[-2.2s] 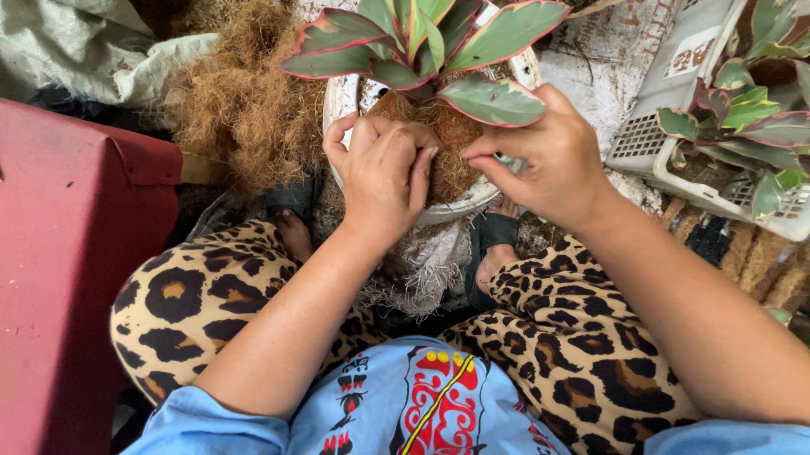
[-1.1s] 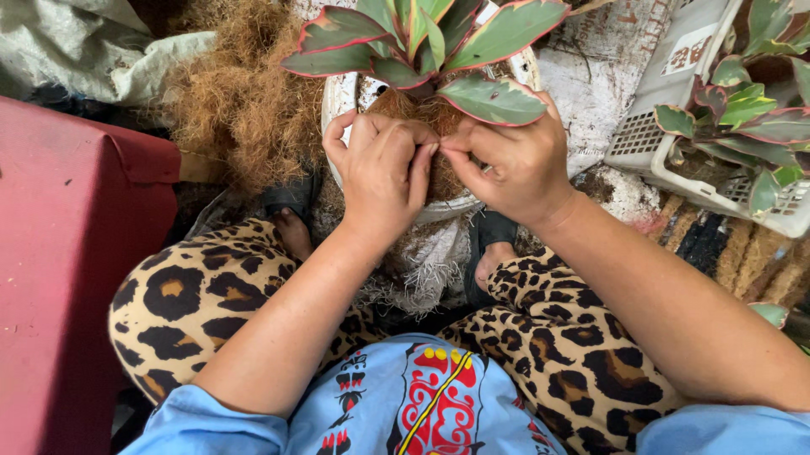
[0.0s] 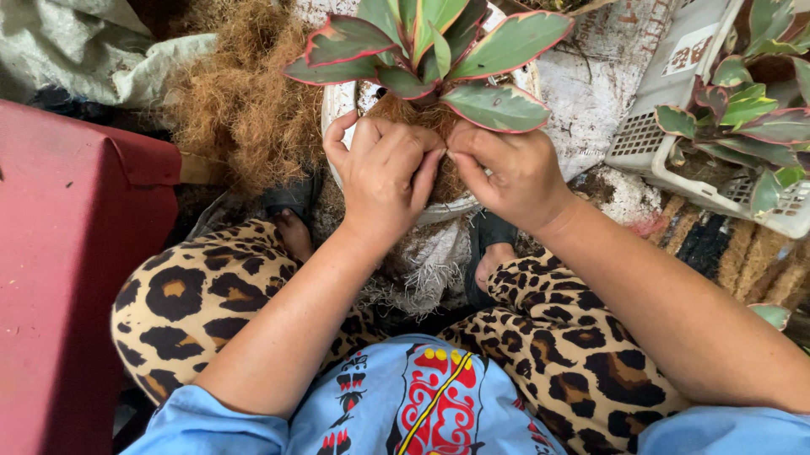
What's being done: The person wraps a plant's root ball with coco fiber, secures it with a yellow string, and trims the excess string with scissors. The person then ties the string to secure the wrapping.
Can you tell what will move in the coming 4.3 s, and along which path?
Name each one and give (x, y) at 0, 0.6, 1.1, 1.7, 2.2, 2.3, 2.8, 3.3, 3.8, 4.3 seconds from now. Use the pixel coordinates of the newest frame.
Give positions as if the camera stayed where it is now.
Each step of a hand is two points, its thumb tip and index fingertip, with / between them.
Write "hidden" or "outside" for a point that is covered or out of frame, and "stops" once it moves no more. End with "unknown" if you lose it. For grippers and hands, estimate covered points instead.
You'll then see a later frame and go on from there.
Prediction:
right hand: (457, 151)/(457, 146) (456, 150)/(464, 123) (457, 148)/(458, 140) (462, 152)/(462, 143) (477, 146)/(471, 119) (477, 158)/(475, 128) (478, 145)/(479, 130) (458, 146)/(457, 126) (456, 151)/(452, 133) (450, 154)/(456, 124)

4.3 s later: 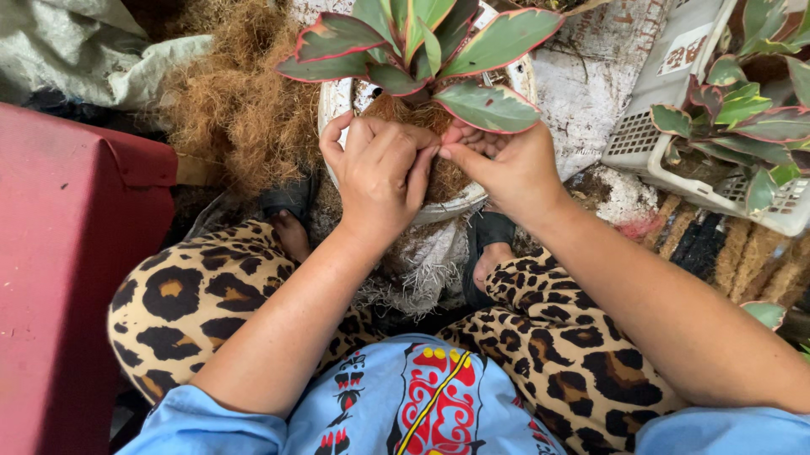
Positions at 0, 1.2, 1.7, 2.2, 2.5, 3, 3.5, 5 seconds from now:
right hand: (447, 153)/(453, 123) (445, 148)/(442, 136) (445, 152)/(456, 143) (451, 155)/(450, 149) (450, 156)/(445, 147) (451, 145)/(457, 128) (449, 145)/(451, 133) (451, 151)/(457, 141)

